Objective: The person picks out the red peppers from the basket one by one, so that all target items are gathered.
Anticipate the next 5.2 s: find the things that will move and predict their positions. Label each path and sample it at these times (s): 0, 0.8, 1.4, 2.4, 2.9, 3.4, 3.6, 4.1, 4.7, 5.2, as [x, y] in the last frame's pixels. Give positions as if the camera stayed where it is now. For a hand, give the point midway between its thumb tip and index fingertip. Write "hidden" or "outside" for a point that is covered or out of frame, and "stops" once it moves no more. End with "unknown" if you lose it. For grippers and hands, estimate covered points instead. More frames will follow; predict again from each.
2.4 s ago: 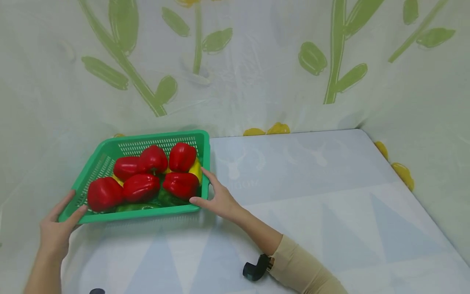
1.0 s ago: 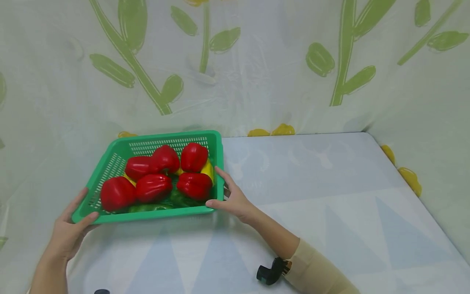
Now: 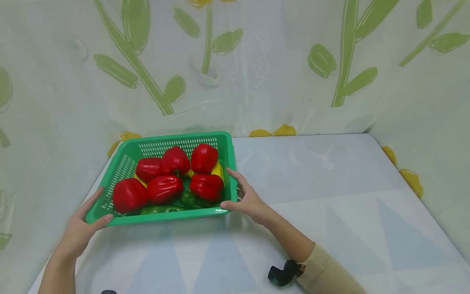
right hand: [222, 186] [222, 186] [221, 186] [222, 186] [223, 187] [224, 186] [224, 186] [225, 186] [227, 188] [231, 180]

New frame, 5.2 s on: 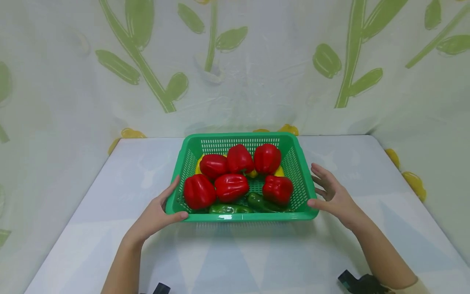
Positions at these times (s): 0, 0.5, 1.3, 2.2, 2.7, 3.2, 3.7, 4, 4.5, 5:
red bell pepper: [278, 189] [278, 189] [277, 189] [266, 186] [262, 188] [264, 188] [274, 177] [280, 170] [295, 159] [317, 148]
right hand: [309, 183] [307, 170] [273, 176] [261, 182] [256, 186] [259, 185] [271, 175] [278, 170] [294, 159] [317, 148]

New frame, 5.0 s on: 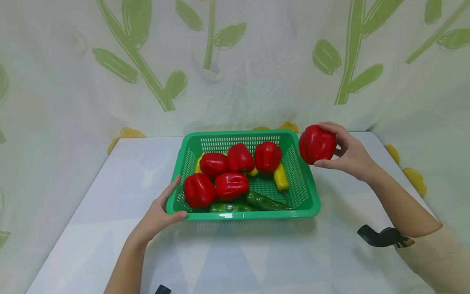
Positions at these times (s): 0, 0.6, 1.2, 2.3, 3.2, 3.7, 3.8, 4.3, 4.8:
red bell pepper: [317, 145] [325, 140] [320, 147] [309, 151] stops
right hand: [318, 145] [325, 140] [320, 147] [309, 152] [320, 136] [319, 131] [317, 129] [301, 127] [283, 127]

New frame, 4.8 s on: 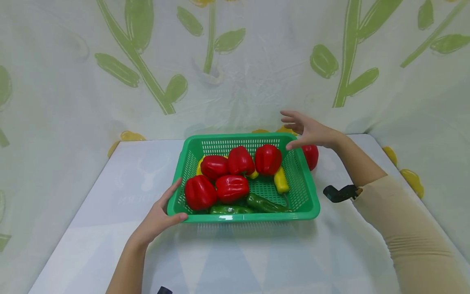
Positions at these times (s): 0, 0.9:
right hand: [283, 130] [269, 131]

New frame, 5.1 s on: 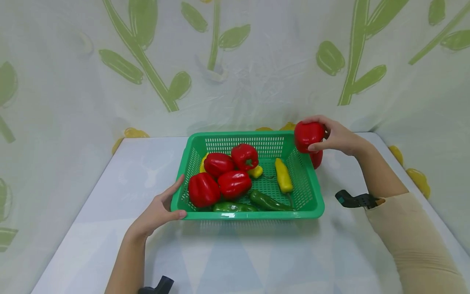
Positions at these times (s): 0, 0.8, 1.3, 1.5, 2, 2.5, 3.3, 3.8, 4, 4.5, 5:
red bell pepper: [310, 136] [343, 146] [344, 156] [343, 158] [341, 159] [336, 157] stops
right hand: [306, 137] [341, 147] [342, 156] [339, 158] [338, 159] [336, 158] [336, 154] [338, 146] [336, 141] [326, 129] [316, 118]

